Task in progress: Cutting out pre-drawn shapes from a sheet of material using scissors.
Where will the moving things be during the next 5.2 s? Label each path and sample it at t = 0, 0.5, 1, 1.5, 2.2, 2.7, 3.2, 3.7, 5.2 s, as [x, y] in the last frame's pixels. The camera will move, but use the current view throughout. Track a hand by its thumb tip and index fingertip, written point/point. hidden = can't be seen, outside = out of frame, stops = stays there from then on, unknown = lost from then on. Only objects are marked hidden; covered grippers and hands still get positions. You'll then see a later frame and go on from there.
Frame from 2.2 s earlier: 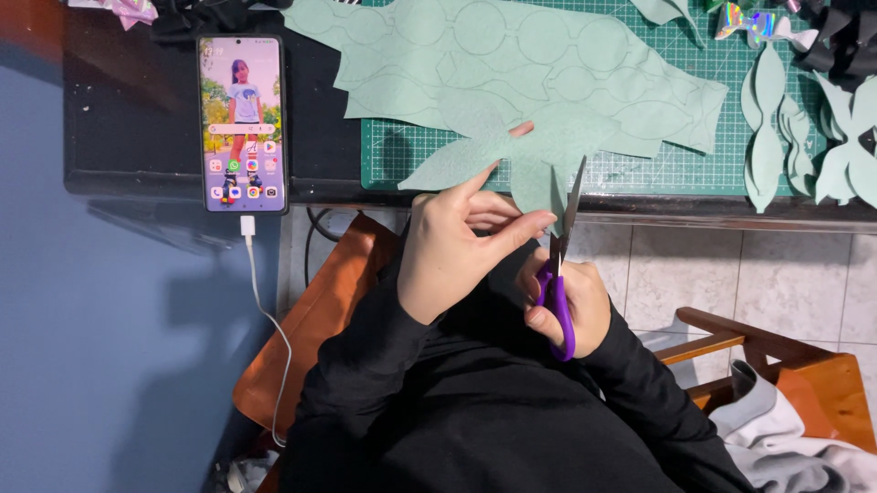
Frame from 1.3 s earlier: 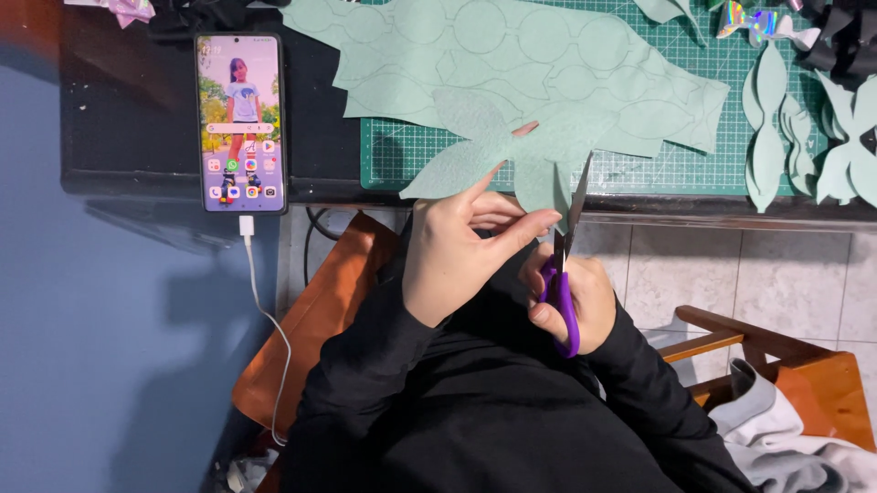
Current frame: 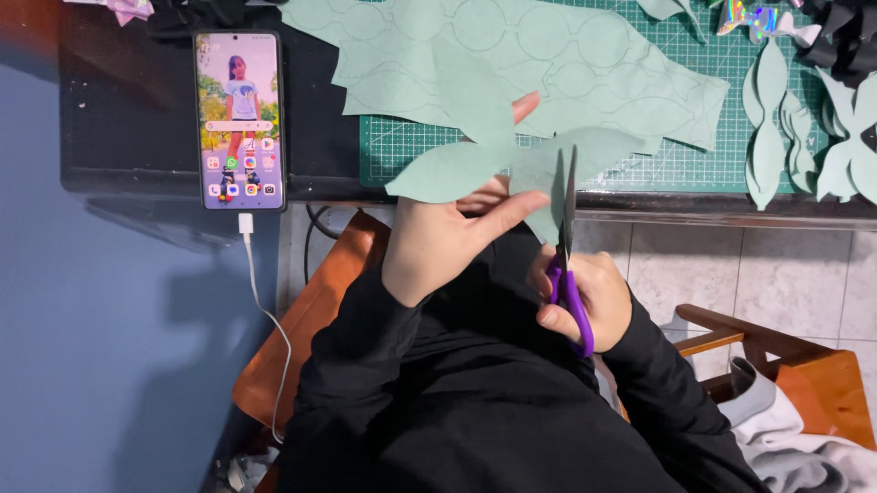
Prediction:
purple-handled scissors: [565, 256] [570, 256] [573, 256] [576, 259] [575, 256] [577, 257] [620, 278] [638, 181] [555, 241]
green four-petal cutout: [514, 157] [524, 156] [531, 161] [525, 161] [532, 168] [531, 172] [480, 150] [513, 206] [528, 223]
left hand: [541, 209]/[525, 109] [548, 214]/[536, 106] [541, 223]/[527, 178] [534, 215]/[520, 166] [534, 222]/[529, 132] [534, 223]/[535, 130] [505, 185]/[502, 133] [486, 229]/[474, 207] [524, 201]/[520, 208]
right hand: [538, 321]/[553, 296] [544, 321]/[560, 293] [558, 324]/[568, 292] [558, 326]/[582, 296] [561, 324]/[586, 292] [563, 325]/[596, 295] [596, 349]/[597, 300] [574, 208]/[570, 201] [515, 291]/[530, 269]

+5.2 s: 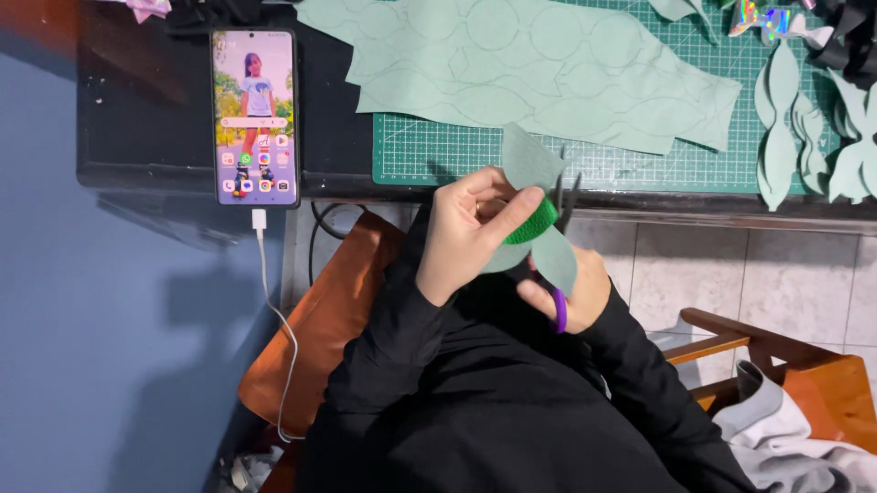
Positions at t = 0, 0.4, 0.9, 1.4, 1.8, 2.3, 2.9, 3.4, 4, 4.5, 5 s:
purple-handled scissors: [562, 240] [558, 223] [562, 222] [567, 231] [569, 237] [575, 239] [583, 238] [578, 238] [588, 242] [589, 243] [584, 248]
green four-petal cutout: [537, 219] [542, 224] [545, 225] [543, 225] [542, 229] [539, 233] [533, 238] [529, 244] [527, 251] [524, 257] [526, 259]
left hand: [533, 197]/[528, 204] [545, 201]/[535, 207] [547, 201]/[530, 215] [546, 204]/[532, 215] [548, 209]/[536, 218] [542, 202]/[537, 200] [540, 205]/[534, 203] [546, 197]/[543, 189] [550, 204]/[549, 201] [554, 214]/[553, 209] [557, 214]/[554, 212]
right hand: [522, 289]/[536, 268] [520, 289]/[521, 261] [521, 284]/[524, 266] [530, 294]/[539, 271] [535, 298]/[545, 271] [548, 305]/[565, 280] [556, 308]/[576, 285] [558, 311]/[572, 281] [571, 316]/[588, 286] [577, 316]/[592, 290] [553, 316]/[579, 298]

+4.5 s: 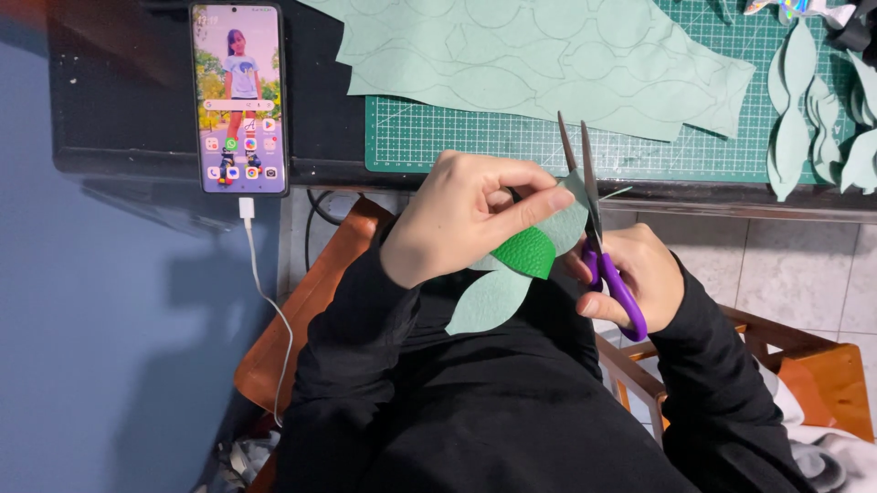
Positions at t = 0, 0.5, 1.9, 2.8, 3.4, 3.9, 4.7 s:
purple-handled scissors: [595, 234] [588, 238] [698, 166] [761, 201] outside [792, 185] [720, 159]
green four-petal cutout: [528, 248] [529, 251] [568, 199] [619, 156] [871, 109] stops
left hand: [561, 204]/[560, 198] [565, 204]/[561, 202] [540, 163]/[529, 163] [543, 200]/[555, 143] [475, 255]/[488, 232] [440, 251]/[449, 224] [367, 84]/[346, 16]
right hand: [581, 311]/[596, 282] [555, 309]/[581, 290] [602, 192]/[651, 189] [679, 207]/[707, 205] outside [706, 195]/[741, 185] [637, 181]/[671, 165]

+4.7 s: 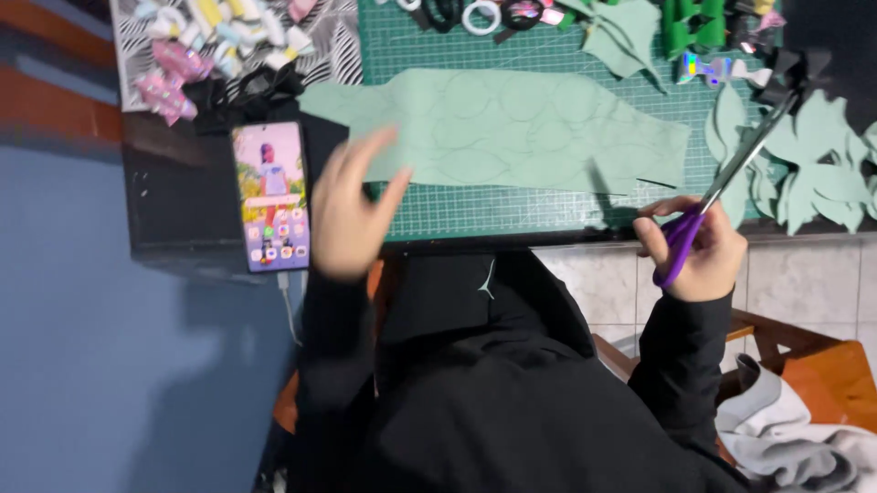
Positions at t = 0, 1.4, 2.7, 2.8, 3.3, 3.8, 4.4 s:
purple-handled scissors: [707, 203] [677, 213] [599, 238] [595, 240] [593, 243] [598, 241] [622, 244]
mint green sheet with traced shapes: [500, 130] [477, 184] [513, 188] stops
left hand: [410, 175]/[393, 131] [424, 213]/[446, 169] [454, 279]/[441, 310] [451, 274]/[441, 305] [429, 271]/[436, 305] [422, 260]/[479, 252] [502, 325]/[511, 276]
right hand: [639, 225]/[666, 210] [620, 235]/[637, 222] [557, 265]/[576, 263] [553, 269]/[573, 265] [548, 275]/[568, 269] [554, 274]/[574, 266] [571, 276]/[593, 268]

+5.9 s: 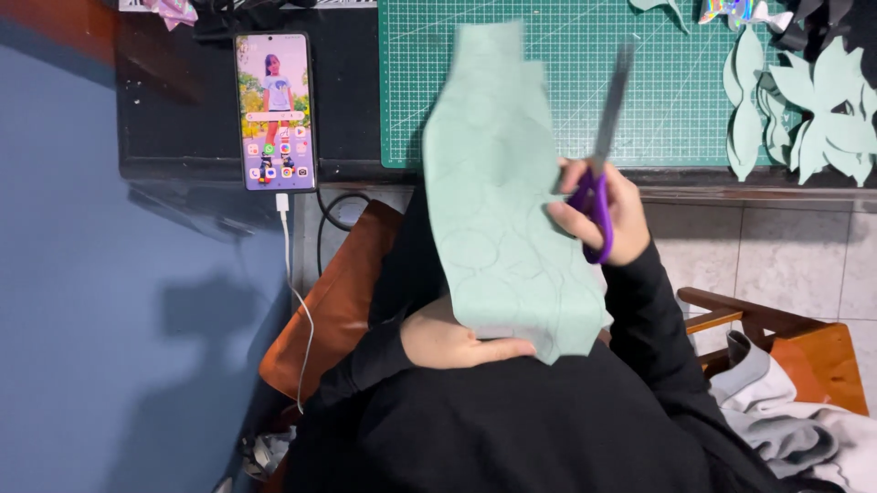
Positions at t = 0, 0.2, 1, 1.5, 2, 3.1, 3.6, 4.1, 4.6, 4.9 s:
purple-handled scissors: [600, 162] [577, 130] [645, 169] [625, 176] [552, 241] [551, 239] [552, 240] [552, 241] [551, 240] [557, 236]
mint green sheet with traced shapes: [504, 219] [482, 190] [466, 122] [469, 121] [469, 103] [476, 116] [476, 118] [475, 118] [478, 121] [481, 111]
left hand: [528, 351]/[543, 304] [519, 307]/[519, 259] [510, 214]/[499, 170] [512, 205]/[503, 159] [510, 195]/[491, 150] [512, 202]/[494, 152] [513, 203]/[490, 150] [513, 202]/[492, 153] [471, 194]/[471, 142] [503, 187]/[488, 142]
right hand: [554, 206]/[569, 188] [538, 182]/[549, 161] [611, 191]/[602, 177] [564, 207]/[581, 187] [537, 306]/[538, 277] [536, 305]/[535, 274] [533, 303]/[537, 274] [533, 302]/[541, 280] [527, 303]/[543, 280] [535, 300]/[546, 278]

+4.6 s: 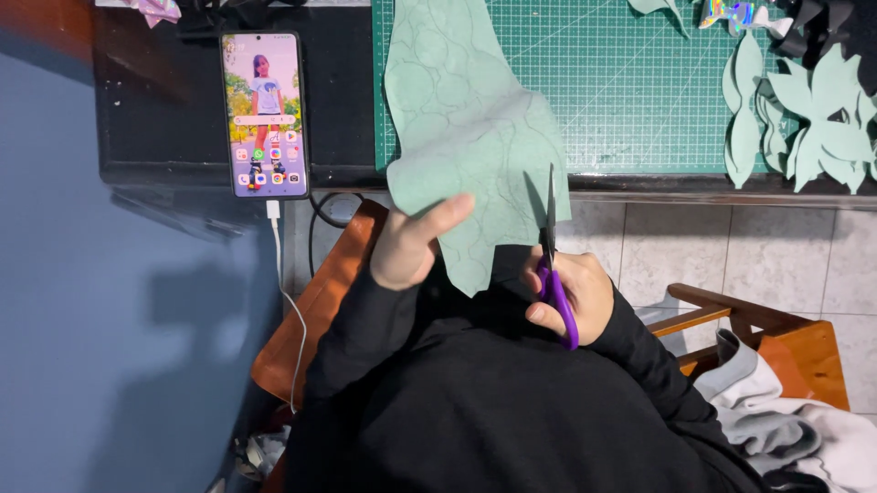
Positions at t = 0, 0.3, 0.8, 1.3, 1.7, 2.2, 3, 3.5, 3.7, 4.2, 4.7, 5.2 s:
purple-handled scissors: [550, 252] [556, 249] [565, 248] [566, 247] [567, 246] [571, 246] [568, 248] [567, 253] [567, 252] [566, 257] [569, 260] [571, 263]
mint green sheet with traced shapes: [476, 134] [479, 124] [478, 136] [478, 141] [476, 139] [479, 140] [474, 150] [470, 152] [473, 157] [468, 161] [476, 169] [473, 171]
left hand: [470, 208]/[469, 154] [502, 201]/[486, 155] [523, 218]/[485, 144] [521, 220]/[489, 162] [519, 216]/[482, 152] [518, 224]/[492, 167] [510, 230]/[490, 170] [504, 230]/[483, 158] [503, 237]/[481, 163] [496, 242]/[477, 165] [497, 253]/[484, 180] [488, 254]/[479, 181]
right hand: [527, 317]/[541, 291] [535, 315]/[544, 290] [548, 308]/[538, 285] [545, 303]/[540, 283] [547, 303]/[546, 293] [550, 306]/[551, 294] [553, 315]/[548, 293] [555, 318]/[560, 304] [556, 323]/[555, 299] [556, 325]/[561, 306] [564, 332]/[560, 305] [558, 333]/[576, 310]

